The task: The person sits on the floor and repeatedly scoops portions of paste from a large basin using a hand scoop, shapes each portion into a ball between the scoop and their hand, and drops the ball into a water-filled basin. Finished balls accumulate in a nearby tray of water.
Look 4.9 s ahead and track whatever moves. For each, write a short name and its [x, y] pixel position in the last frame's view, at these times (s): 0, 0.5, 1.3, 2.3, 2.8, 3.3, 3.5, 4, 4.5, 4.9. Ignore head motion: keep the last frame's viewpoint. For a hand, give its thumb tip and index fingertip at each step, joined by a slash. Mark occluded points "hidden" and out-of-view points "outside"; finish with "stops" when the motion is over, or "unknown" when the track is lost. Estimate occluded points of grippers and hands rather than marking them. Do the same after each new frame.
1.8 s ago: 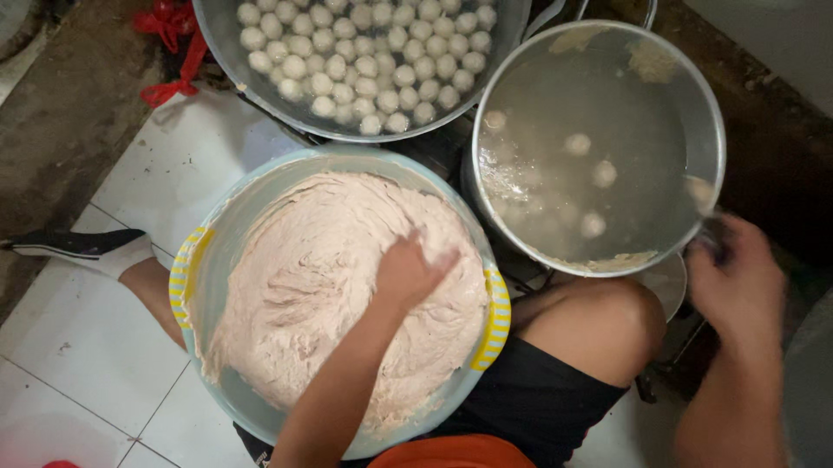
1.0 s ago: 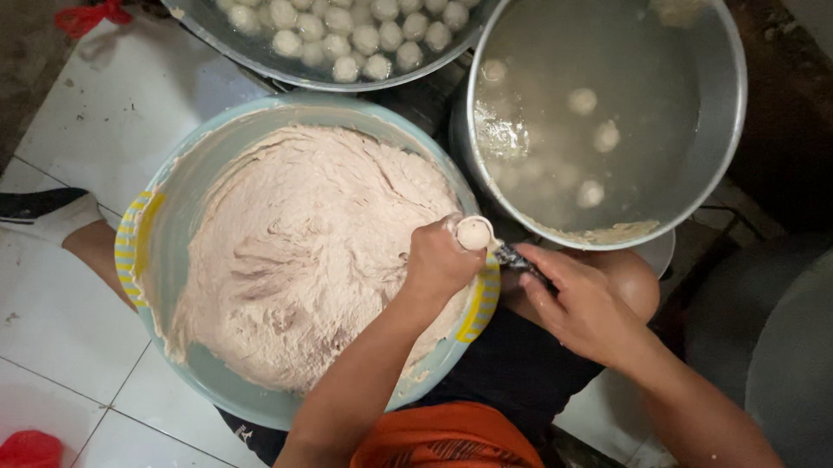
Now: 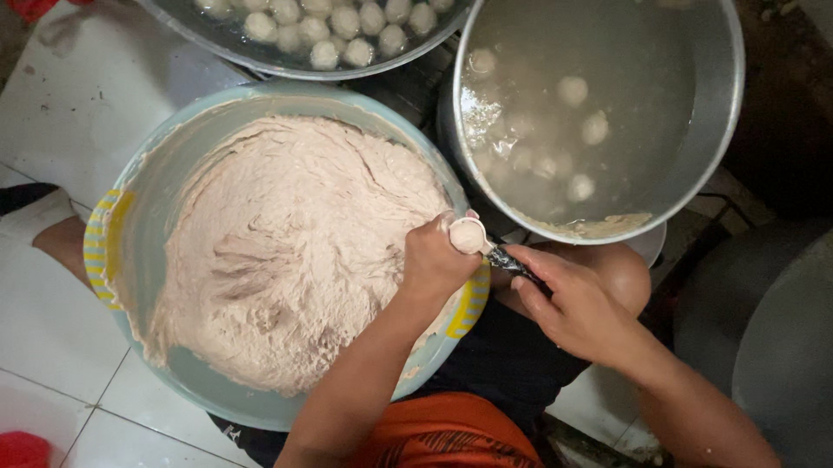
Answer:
white scoop with black handle: [495, 254] [562, 153] [516, 222] [513, 221] [490, 224] [557, 116] [570, 107] [491, 231] [556, 179] [493, 234]
left hand: [479, 234]/[464, 224] [442, 224]/[396, 194] [481, 216]/[458, 217] [480, 214]/[454, 218] [429, 227]/[378, 219] [435, 226]/[404, 221] [465, 210]/[444, 211] [472, 221]/[459, 213] [461, 206]/[434, 201] [471, 222]/[451, 211]
right hand: [518, 282]/[506, 245] [580, 186]/[573, 152] [540, 258]/[534, 233] [542, 257]/[534, 215] [520, 248]/[496, 221] [556, 144]/[574, 113] [576, 144]/[590, 114] [521, 262]/[512, 226] [575, 210]/[572, 175] [520, 269]/[508, 223]

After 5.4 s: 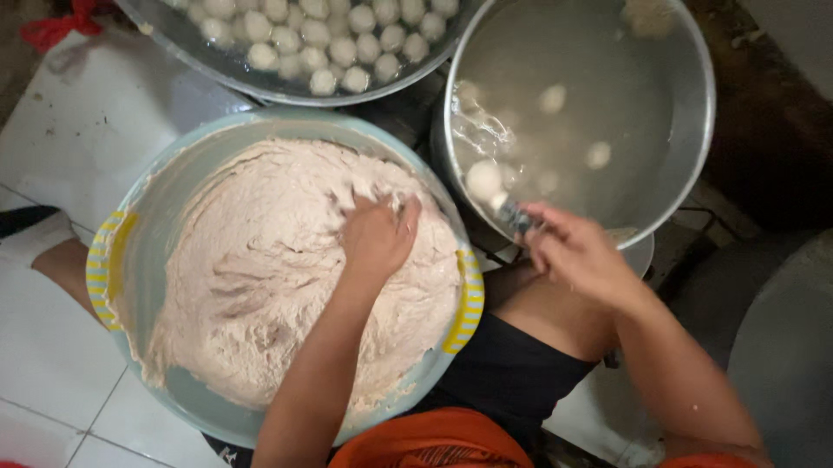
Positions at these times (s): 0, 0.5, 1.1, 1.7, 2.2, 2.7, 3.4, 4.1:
white scoop with black handle: [506, 205] [559, 163] [474, 251] [561, 147] [529, 225] [506, 243] [490, 257] [566, 212]
left hand: [416, 199]/[396, 201] [456, 225]/[445, 233] [435, 241]/[417, 237] [399, 213]/[346, 201] [471, 231]/[447, 239] [459, 240]/[433, 219] [471, 240]/[455, 236] [467, 232]/[444, 238]
right hand: [531, 235]/[511, 209] [570, 205]/[569, 181] [504, 275]/[486, 254] [570, 174]/[580, 146] [541, 251]/[536, 233] [530, 278]/[514, 239] [511, 287]/[501, 246] [572, 245]/[572, 207]

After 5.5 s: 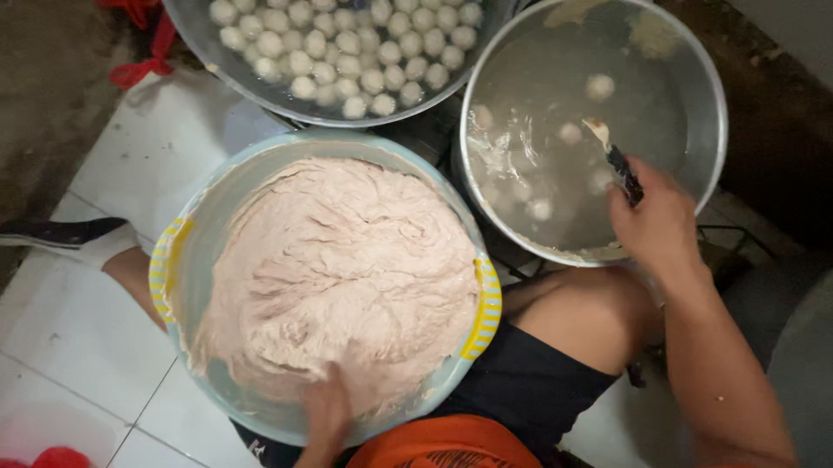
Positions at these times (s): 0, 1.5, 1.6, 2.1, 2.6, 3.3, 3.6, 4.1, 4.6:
white scoop with black handle: [613, 156] [520, 264] [536, 251] [527, 258] [510, 268] [604, 176] [523, 253] [548, 238] [519, 257]
left hand: [343, 357]/[337, 358] [471, 263]/[440, 252] [470, 254]/[447, 245] [483, 256]/[466, 252] [462, 255]/[413, 236] [480, 250]/[453, 246] [491, 247]/[476, 241] [475, 248]/[439, 235] [489, 250]/[470, 245]
right hand: [610, 186]/[622, 154] [542, 295]/[526, 259] [557, 285]/[544, 247] [549, 288]/[543, 253] [536, 293]/[519, 264] [615, 206]/[625, 180] [549, 279]/[542, 257] [568, 269]/[558, 237] [543, 282]/[534, 245]

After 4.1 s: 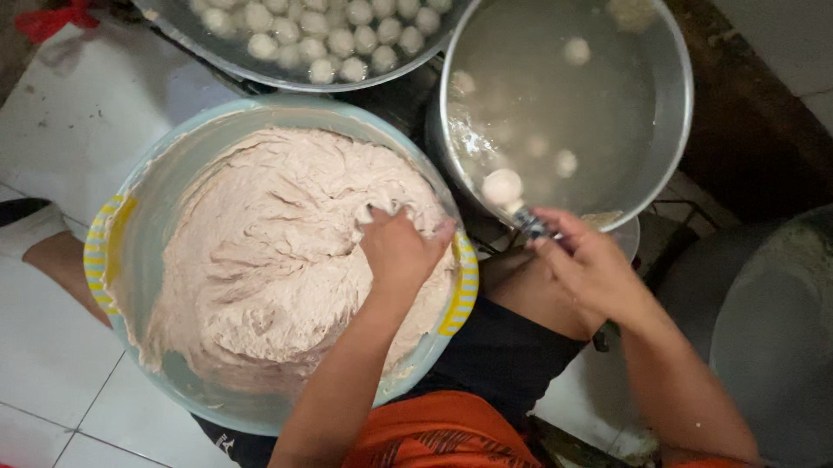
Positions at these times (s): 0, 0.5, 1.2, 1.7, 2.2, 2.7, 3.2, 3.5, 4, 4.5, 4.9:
white scoop with black handle: [522, 214] [494, 234] [557, 157] [393, 164] [349, 171] [553, 167] [469, 246] [515, 206] [485, 230] [474, 228] [528, 132]
left hand: [448, 226]/[411, 214] [463, 227]/[444, 223] [407, 255]/[381, 253] [372, 385]/[330, 361] [436, 238]/[389, 225] [445, 212]/[433, 213] [453, 238]/[437, 225] [447, 217]/[406, 206] [460, 223]/[442, 221] [426, 226]/[380, 228] [424, 229]/[382, 213]
right hand: [542, 245]/[531, 213] [517, 258]/[509, 222] [571, 193]/[572, 154] [490, 251]/[468, 178] [423, 237]/[374, 132] [568, 213]/[564, 186] [493, 273]/[478, 239] [534, 240]/[524, 200] [509, 256]/[501, 217] [502, 251]/[481, 223] [538, 162]/[541, 127]

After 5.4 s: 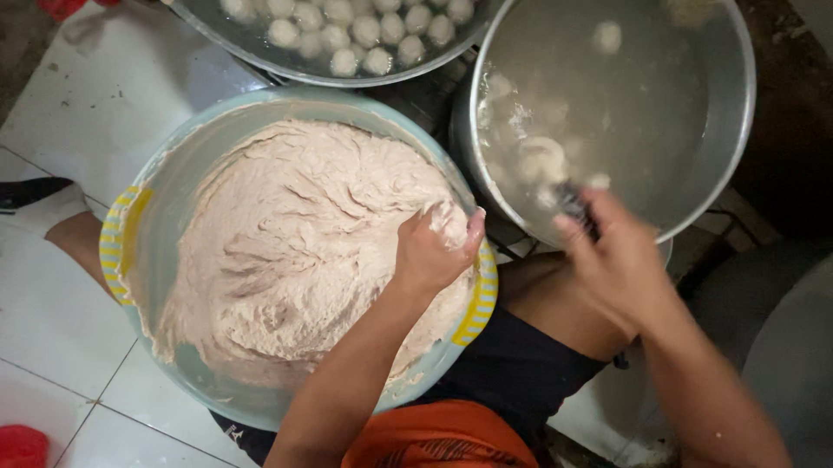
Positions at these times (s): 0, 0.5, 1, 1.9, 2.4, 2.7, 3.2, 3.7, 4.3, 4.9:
white scoop with black handle: [564, 192] [488, 248] [570, 150] [516, 162] [530, 104] [537, 152] [479, 234] [554, 150] [480, 243] [580, 123]
left hand: [478, 215]/[461, 216] [470, 232]/[459, 217] [464, 213]/[452, 207] [355, 164]/[273, 155] [449, 192]/[395, 173] [458, 196]/[450, 198] [470, 218]/[459, 206] [460, 199]/[447, 196] [467, 221]/[451, 213] [452, 229]/[403, 196]
right hand: [557, 224]/[568, 196] [514, 276]/[494, 244] [576, 190]/[576, 152] [524, 190]/[510, 157] [531, 139]/[546, 104] [546, 188]/[544, 166] [509, 259]/[489, 229] [567, 190]/[566, 155] [507, 271]/[485, 239] [595, 163]/[603, 127]

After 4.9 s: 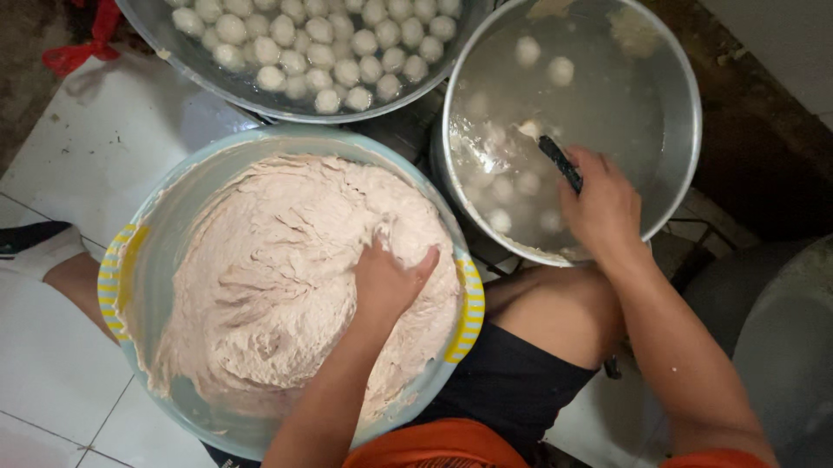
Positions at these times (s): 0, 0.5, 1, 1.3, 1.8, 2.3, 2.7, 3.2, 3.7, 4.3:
white scoop with black handle: [548, 147] [537, 204] [476, 259] [544, 193] [480, 254] [536, 197] [577, 157] [484, 257] [556, 230] [486, 270]
left hand: [437, 251]/[390, 223] [451, 232]/[442, 231] [453, 250]/[434, 230] [457, 236]/[429, 230] [463, 247]/[446, 235] [441, 245]/[406, 215] [459, 231]/[444, 234] [470, 247]/[453, 235] [466, 245]/[419, 233] [474, 257]/[457, 244]
right hand: [565, 183]/[569, 150] [547, 235]/[546, 211] [504, 283]/[485, 253] [559, 227]/[555, 187] [504, 283]/[494, 243] [548, 231]/[538, 198] [582, 179]/[592, 151] [510, 281]/[502, 245] [571, 265]/[567, 231] [506, 299]/[501, 262]

